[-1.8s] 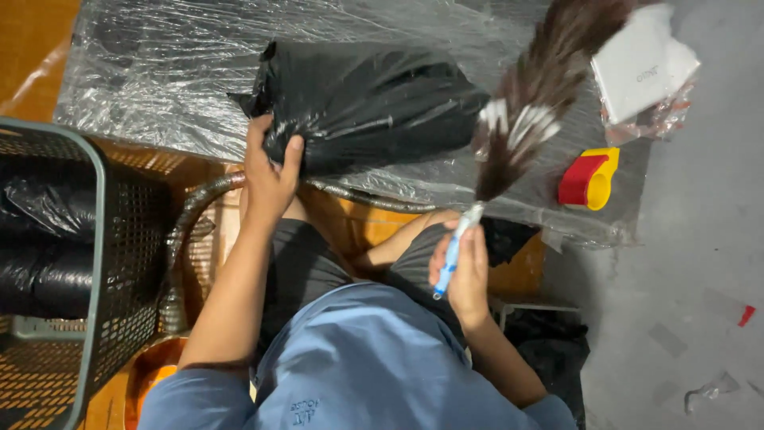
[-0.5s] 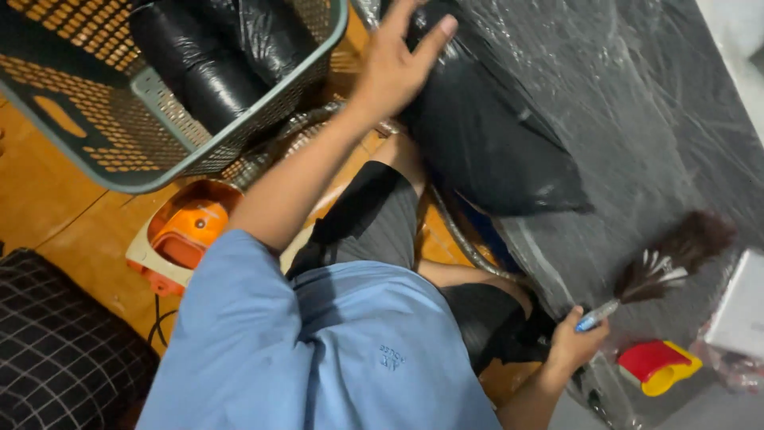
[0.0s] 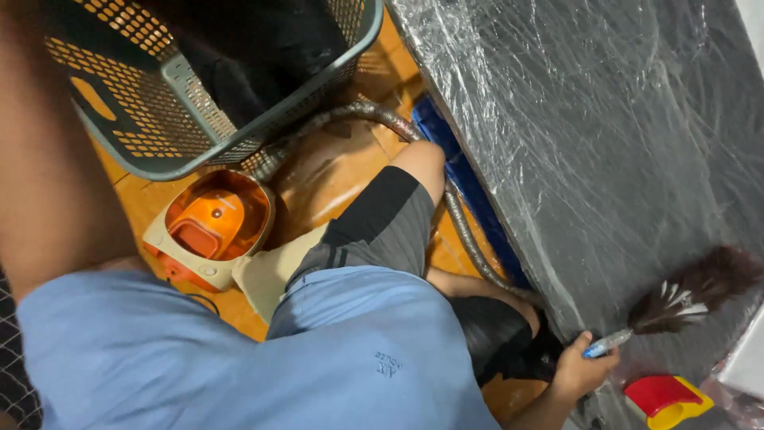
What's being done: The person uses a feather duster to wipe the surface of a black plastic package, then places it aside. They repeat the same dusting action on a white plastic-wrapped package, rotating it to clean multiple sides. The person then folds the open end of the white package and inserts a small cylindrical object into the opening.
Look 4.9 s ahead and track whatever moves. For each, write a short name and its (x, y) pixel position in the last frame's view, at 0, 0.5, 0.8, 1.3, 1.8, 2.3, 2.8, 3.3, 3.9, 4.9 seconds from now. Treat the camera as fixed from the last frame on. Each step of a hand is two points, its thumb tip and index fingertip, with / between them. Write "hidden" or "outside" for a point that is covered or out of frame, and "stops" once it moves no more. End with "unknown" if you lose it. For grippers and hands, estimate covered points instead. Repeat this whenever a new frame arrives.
black plastic-wrapped package: (292, 112) (156, 87) (166, 74) (198, 106) stops
brown feather duster with blue handle: (677, 305) (678, 310) (672, 312) (686, 302) (689, 295) (681, 302) (671, 316) (689, 314) stops
right hand: (589, 334)/(615, 347) (591, 339)/(615, 354) (585, 341)/(610, 353) (625, 347)/(651, 355) (625, 339)/(647, 346) (624, 338)/(648, 346) (613, 340)/(635, 352) outside outside (589, 315)/(602, 315)

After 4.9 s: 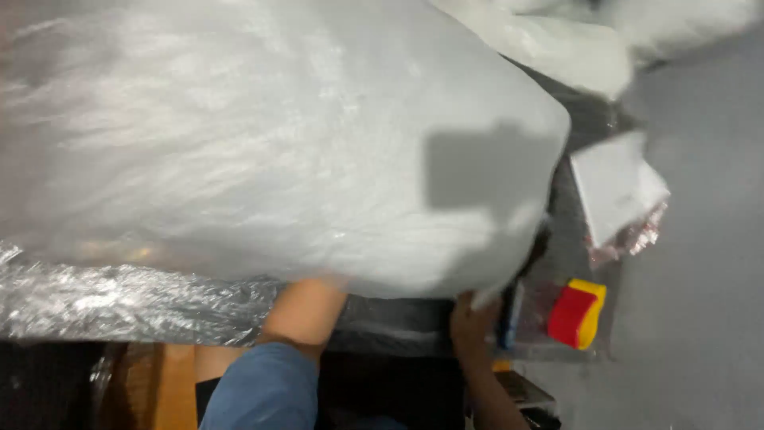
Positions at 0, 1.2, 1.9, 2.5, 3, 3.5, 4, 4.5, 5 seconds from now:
brown feather duster with blue handle: (535, 251) (535, 251) (535, 251) (526, 224) (479, 260) (429, 266) (561, 232) (560, 230) (498, 262)
white pillow in clear plastic bag: (286, 143) (311, 170) (365, 221) (332, 217) (322, 199) (318, 203) (315, 205) (312, 212) (311, 227)
left hand: (333, 142)/(382, 137) outside (182, 298)/(172, 287) (169, 320)/(189, 315) (168, 303)/(186, 296) (164, 307)/(184, 296) (164, 313)/(181, 312) (168, 317)/(180, 319) (171, 333)/(170, 310)
right hand: (470, 295)/(478, 286) (497, 292)/(496, 275) (492, 290)/(506, 283) (499, 307)/(512, 301) (420, 386)/(429, 369) (403, 404)/(409, 383) (552, 332)/(570, 313) (503, 348)/(534, 332) (457, 408)/(481, 380)

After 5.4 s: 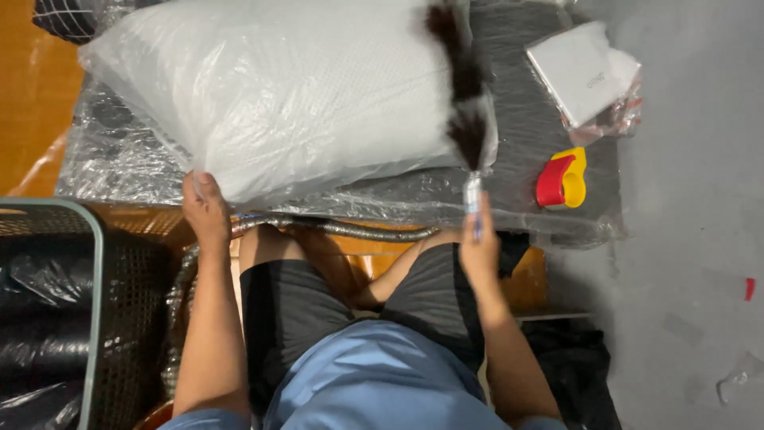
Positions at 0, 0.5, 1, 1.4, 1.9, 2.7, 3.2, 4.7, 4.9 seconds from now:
brown feather duster with blue handle: (468, 113) (315, 189) (553, 83) (548, 69) outside (541, 84) (565, 99) (567, 130) (502, 128)
white pillow in clear plastic bag: (292, 93) (306, 86) (304, 97) (303, 87) (370, 135) (312, 95) (329, 103) (355, 158) (354, 149)
left hand: (203, 173)/(207, 171) (198, 176)/(206, 174) (248, 213)/(185, 180) (213, 203)/(201, 182) (151, 139)/(69, 92) (109, 99)/(63, 41) (164, 163)/(105, 126) (229, 171)/(185, 136) (255, 188)/(233, 154)
right hand: (470, 218)/(482, 195) (400, 269)/(402, 241) (512, 178)/(509, 182) (483, 157)/(493, 160) (655, 146)/(655, 149) (486, 211)/(508, 187) (503, 205)/(513, 188) (520, 205)/(545, 187) (476, 238)/(484, 208)

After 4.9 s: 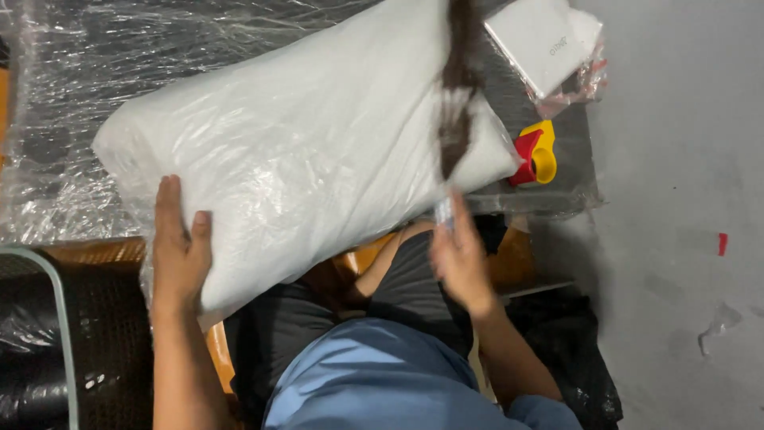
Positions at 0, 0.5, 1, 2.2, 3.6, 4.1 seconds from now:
brown feather duster with blue handle: (455, 113) (506, 130) (418, 104) (522, 118) (480, 38) (256, 167)
white pillow in clear plastic bag: (304, 155) (307, 150) (299, 154) (304, 99) (308, 98) (331, 91)
left hand: (201, 213)/(173, 179) (177, 198)/(163, 166) (172, 214)/(144, 180) (170, 162)/(142, 148) (263, 196)/(221, 177) (273, 223)/(204, 188)
right hand: (443, 229)/(448, 197) (496, 203)/(480, 199) (465, 210)/(443, 230) (482, 228)/(474, 223) (476, 124)/(478, 114) (342, 267)/(328, 227)

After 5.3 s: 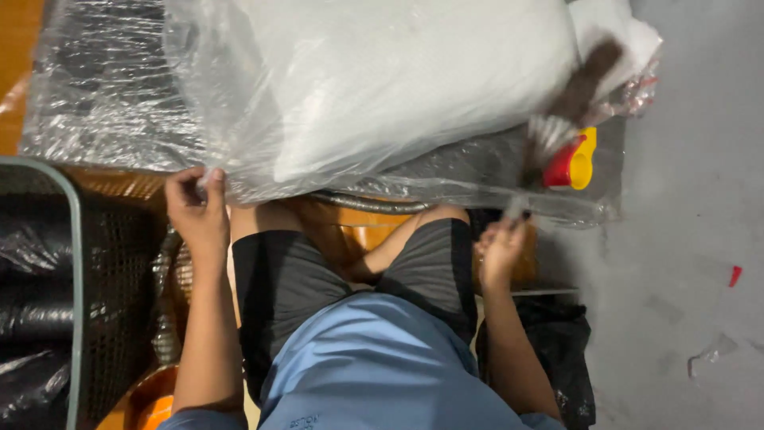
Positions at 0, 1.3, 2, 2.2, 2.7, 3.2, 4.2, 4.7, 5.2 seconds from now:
brown feather duster with blue handle: (554, 131) (561, 91) (419, 80) (392, 68) (368, 97) (323, 103) (449, 77) (244, 122) (225, 221)
white pillow in clear plastic bag: (388, 78) (440, 58) (304, 43) (284, 56) (315, 84) (341, 97) (324, 99) (329, 89) (316, 97)
left hand: (217, 171)/(196, 172) (307, 128)/(312, 121) (172, 40)/(130, 52) (191, 66)/(185, 62) (221, 114)/(194, 111) (268, 178)/(187, 97) (304, 187)/(219, 148) (266, 205)/(210, 170) (106, 225)/(63, 206)
right hand: (503, 218)/(507, 213) (513, 189)/(511, 189) (369, 185)/(372, 172) (325, 171)/(340, 169) (357, 223)/(371, 219) (335, 243)/(353, 243) (476, 175)/(484, 154) (369, 229)/(355, 190) (340, 276)/(323, 249)

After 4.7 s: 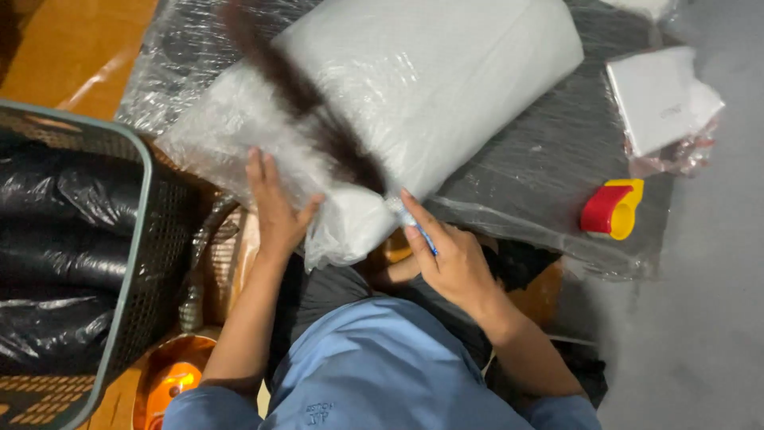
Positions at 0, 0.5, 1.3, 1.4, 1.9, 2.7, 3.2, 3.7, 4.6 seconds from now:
brown feather duster with blue handle: (316, 119) (277, 205) (615, 65) (603, 55) (358, 87) (419, 126) (563, 85) (406, 214) (510, 89)
white pillow in clear plastic bag: (394, 102) (381, 107) (388, 103) (388, 98) (392, 96) (370, 70) (409, 88) (437, 118) (453, 112)
left hand: (312, 198)/(270, 157) (179, 190)/(148, 168) (375, 234)/(356, 191) (375, 235)/(359, 190) (382, 234)/(356, 191) (322, 146)/(320, 128) (449, 170)/(437, 128) (383, 194)/(382, 180) (376, 171)/(353, 147)
right hand: (409, 237)/(403, 198) (372, 276)/(360, 248) (590, 153)/(616, 135) (571, 139)/(601, 110) (414, 201)/(407, 163) (465, 233)/(477, 211) (541, 204)/(550, 187) (492, 255)/(496, 239) (530, 212)/(542, 187)

